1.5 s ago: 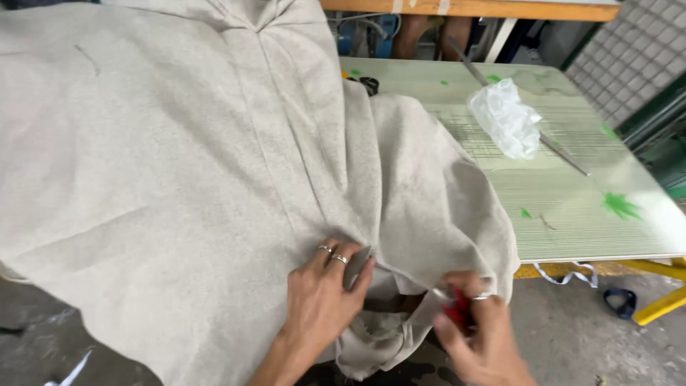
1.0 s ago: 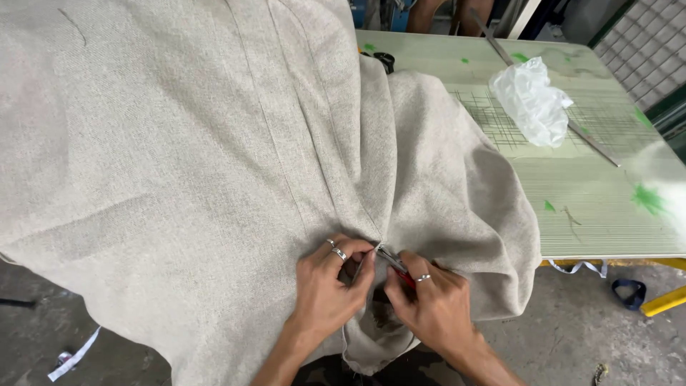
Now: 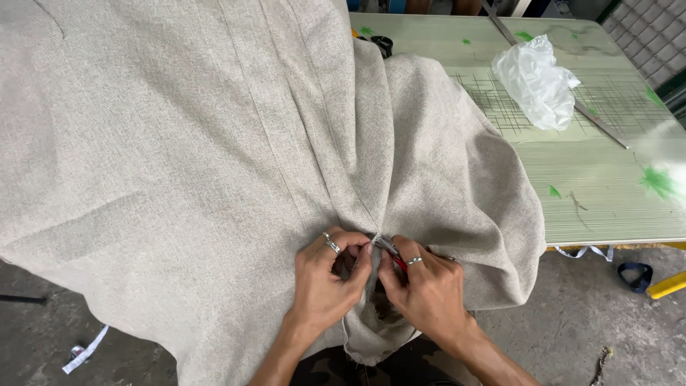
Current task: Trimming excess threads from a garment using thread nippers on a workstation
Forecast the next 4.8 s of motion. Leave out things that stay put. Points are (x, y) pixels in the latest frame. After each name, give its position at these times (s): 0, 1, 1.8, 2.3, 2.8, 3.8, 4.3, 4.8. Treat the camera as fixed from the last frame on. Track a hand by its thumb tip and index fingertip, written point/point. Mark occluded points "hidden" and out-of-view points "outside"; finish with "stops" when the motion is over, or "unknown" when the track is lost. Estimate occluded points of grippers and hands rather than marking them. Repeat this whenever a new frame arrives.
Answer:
light beige fabric garment: (259, 157) (260, 158) (259, 151) (251, 156) (250, 158) (252, 158) (270, 178) (263, 170)
red-handled thread nippers: (396, 256) (414, 266) (435, 283) (400, 258) (371, 246) (399, 245) (459, 263) (395, 265)
left hand: (369, 245)/(368, 244) (380, 246)/(365, 236) (365, 228)/(365, 227) (346, 234)/(346, 225) (344, 235)/(343, 230) (352, 227)/(340, 221) (378, 259)/(376, 257) (363, 246)/(364, 242)
right hand: (384, 254)/(394, 246) (393, 260)/(410, 238) (400, 281)/(418, 254) (385, 254)/(393, 238) (360, 238)/(368, 233) (382, 243)/(389, 215) (450, 259)/(452, 233) (385, 261)/(393, 250)

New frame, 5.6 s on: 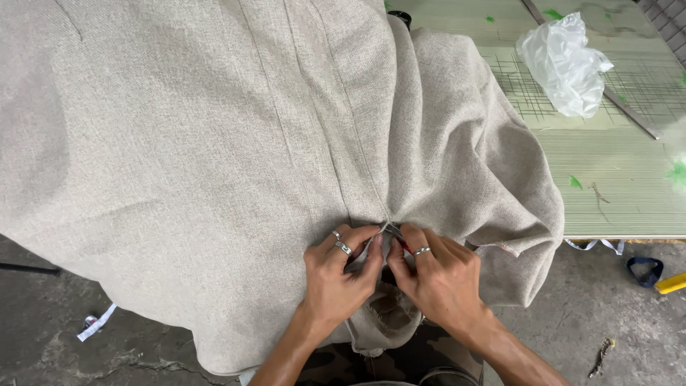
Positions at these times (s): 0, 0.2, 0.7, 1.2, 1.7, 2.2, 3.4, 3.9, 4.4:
light beige fabric garment: (274, 150) (275, 151) (277, 149) (277, 149) (277, 150) (276, 149) (275, 157) (272, 164) (270, 163)
red-handled thread nippers: (403, 243) (408, 248) (410, 241) (408, 243) (407, 243) (404, 244) (494, 292) (431, 275) (400, 244)
left hand: (378, 236)/(379, 232) (380, 236)/(379, 229) (389, 236)/(388, 231) (384, 235)/(384, 232) (385, 236)/(384, 232) (379, 232)/(379, 230) (395, 240)/(396, 229) (373, 238)/(375, 232) (376, 236)/(374, 233)
right hand: (394, 241)/(402, 236) (399, 245)/(408, 241) (399, 237)/(409, 231) (397, 240)/(406, 234) (399, 239)/(405, 233) (395, 241)/(402, 234) (494, 278)/(484, 252) (414, 274)/(427, 253) (389, 240)/(397, 235)

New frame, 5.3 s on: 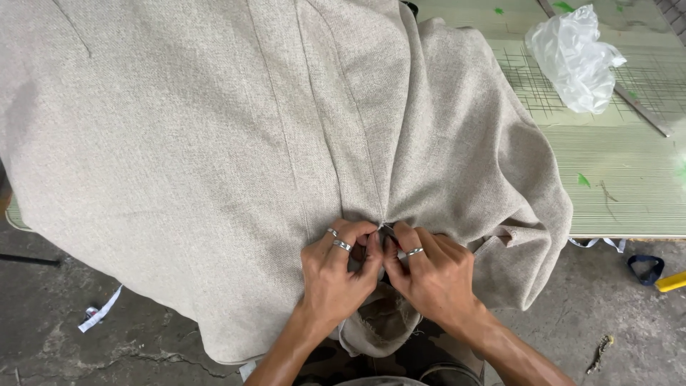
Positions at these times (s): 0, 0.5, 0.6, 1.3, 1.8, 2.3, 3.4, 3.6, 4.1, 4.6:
light beige fabric garment: (272, 157) (276, 159) (277, 160) (285, 170) (284, 166) (284, 167) (291, 185) (291, 175) stops
red-handled thread nippers: (396, 241) (430, 245) (441, 252) (410, 259) (404, 245) (403, 252) (487, 285) (453, 250) (411, 253) (414, 255)
left hand: (376, 233)/(375, 230) (382, 232)/(373, 219) (370, 239)/(374, 227) (377, 239)/(376, 232) (381, 242)/(379, 237) (375, 237)/(373, 233) (393, 288)/(395, 290) (380, 249)/(381, 239) (384, 236)/(386, 231) (385, 237)/(387, 232)
right hand: (383, 240)/(397, 232) (417, 240)/(433, 214) (440, 247)/(439, 226) (399, 258)/(409, 249) (394, 242)/(403, 238) (392, 246)/(402, 242) (476, 273)/(473, 248) (450, 248)/(448, 222) (400, 249)/(409, 241) (402, 247)/(412, 241)

